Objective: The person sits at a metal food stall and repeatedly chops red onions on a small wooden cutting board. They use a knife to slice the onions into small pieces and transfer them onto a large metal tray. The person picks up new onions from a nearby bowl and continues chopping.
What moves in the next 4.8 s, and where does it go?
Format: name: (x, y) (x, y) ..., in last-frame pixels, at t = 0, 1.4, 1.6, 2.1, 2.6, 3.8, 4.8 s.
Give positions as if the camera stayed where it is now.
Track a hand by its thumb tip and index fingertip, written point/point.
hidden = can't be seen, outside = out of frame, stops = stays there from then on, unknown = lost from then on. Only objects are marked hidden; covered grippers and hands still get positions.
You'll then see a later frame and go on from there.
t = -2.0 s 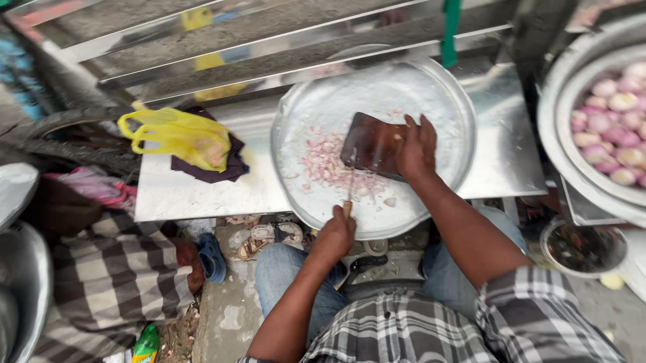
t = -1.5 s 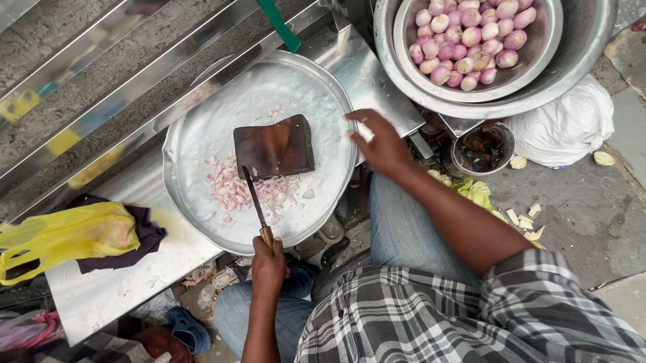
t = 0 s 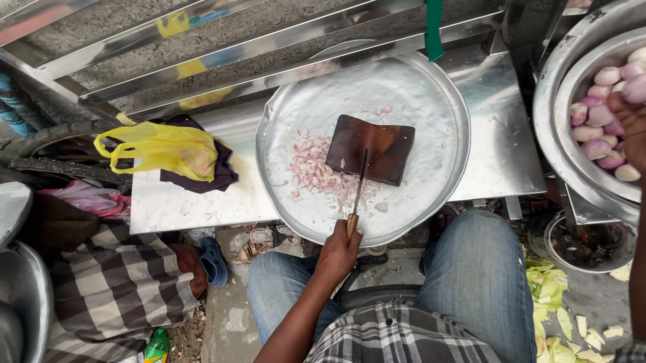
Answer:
knife with wooden handle: (358, 196) (364, 168) (364, 167) (373, 157) (376, 166) (372, 159) (373, 160)
peeled red onion: (635, 90) (382, 152) (381, 151) (380, 152) (382, 152) (379, 150) (377, 151)
left hand: (358, 230)/(349, 229) (369, 197)/(360, 200) (370, 194)/(362, 197) (375, 182)/(365, 183) (379, 194)/(368, 192) (374, 187)/(364, 190) (373, 191)/(363, 192)
right hand: (597, 101)/(612, 78) (387, 166)/(379, 140) (384, 163)/(382, 143) (383, 149)/(382, 142) (386, 152)/(381, 144) (382, 150)/(379, 141) (384, 151)/(382, 147)

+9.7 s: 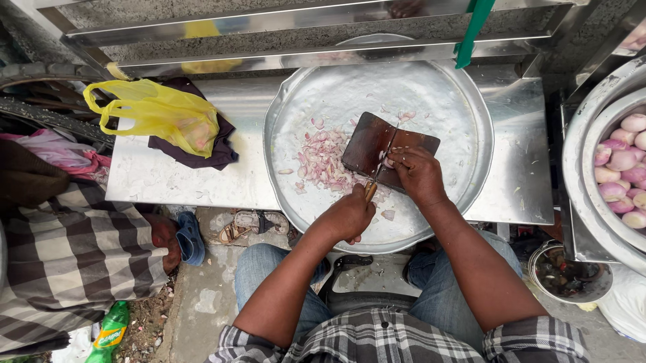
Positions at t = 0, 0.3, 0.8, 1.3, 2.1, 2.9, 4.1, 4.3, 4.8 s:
left hand: (374, 203)/(363, 200) (376, 203)/(364, 201) (379, 206)/(366, 200) (380, 206)/(368, 200) (386, 202)/(376, 197) (379, 201)/(366, 199) (380, 207)/(368, 204) stops

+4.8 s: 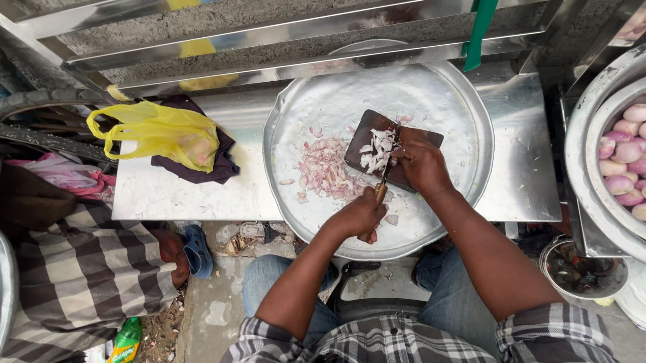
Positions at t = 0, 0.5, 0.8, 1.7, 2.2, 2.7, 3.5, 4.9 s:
knife with wooden handle: (387, 169) (388, 170) (379, 156) (383, 163) (346, 180) (353, 173) (333, 203) (347, 201)
peeled red onion: (390, 155) (391, 151) (385, 151) (380, 147) hidden hidden hidden hidden
left hand: (384, 204)/(372, 201) (390, 204)/(382, 202) (375, 194)/(363, 188) (383, 197)/(372, 195) (350, 213)/(336, 212) (356, 213)/(342, 209) (343, 241)/(332, 236) (349, 237)/(342, 235)
right hand: (400, 155)/(394, 151) (400, 153)/(393, 149) (399, 154)/(391, 149) (400, 151)/(395, 147) (401, 148)/(390, 136) (390, 193)/(376, 183) outside (398, 152)/(399, 141)

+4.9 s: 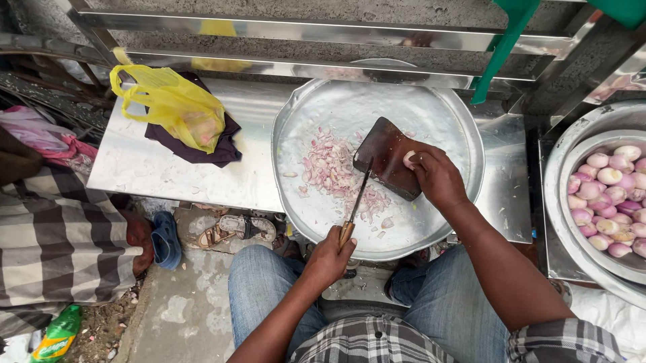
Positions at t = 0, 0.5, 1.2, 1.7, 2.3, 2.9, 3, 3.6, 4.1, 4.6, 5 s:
knife with wooden handle: (356, 206) (389, 170) (399, 165) (402, 171) (403, 172) (403, 172) (407, 176) (387, 175) (397, 168) stops
left hand: (355, 240)/(346, 239) (390, 196)/(379, 200) (392, 196)/(379, 196) (401, 200)/(388, 200) (405, 203)/(392, 202) (403, 205)/(391, 205) (407, 205)/(395, 205) (387, 204)/(374, 200) (398, 200)/(386, 201) stops
right hand: (410, 166)/(413, 155) (410, 158)/(412, 146) (412, 158)/(409, 148) (414, 156)/(411, 148) (415, 159)/(411, 151) (415, 160)/(412, 152) (415, 159)/(412, 152) (417, 158)/(415, 149) (415, 164)/(410, 141) (408, 168)/(407, 154) (411, 162)/(409, 151)

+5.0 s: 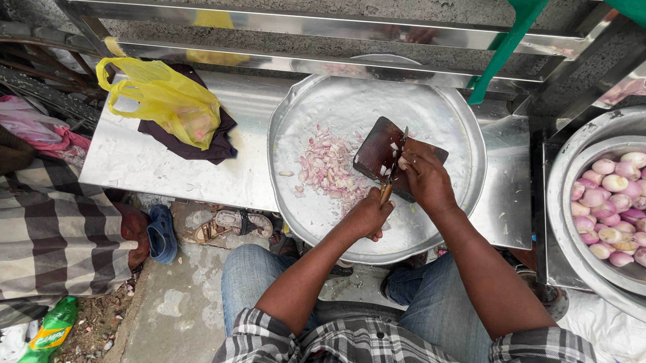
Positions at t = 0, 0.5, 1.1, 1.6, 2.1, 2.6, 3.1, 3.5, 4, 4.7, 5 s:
knife with wooden handle: (393, 173) (393, 171) (393, 179) (393, 177) (395, 180) (399, 182) (400, 180) (378, 175) (386, 175) stops
left hand: (393, 202)/(381, 202) (393, 200)/(380, 200) (387, 210)/(375, 207) (388, 210)/(377, 206) (388, 212)/(378, 206) (390, 212)/(379, 208) (394, 213)/(385, 209) (373, 206)/(363, 202) (381, 207)/(368, 205) (384, 212)/(373, 208) (386, 211)/(374, 209)

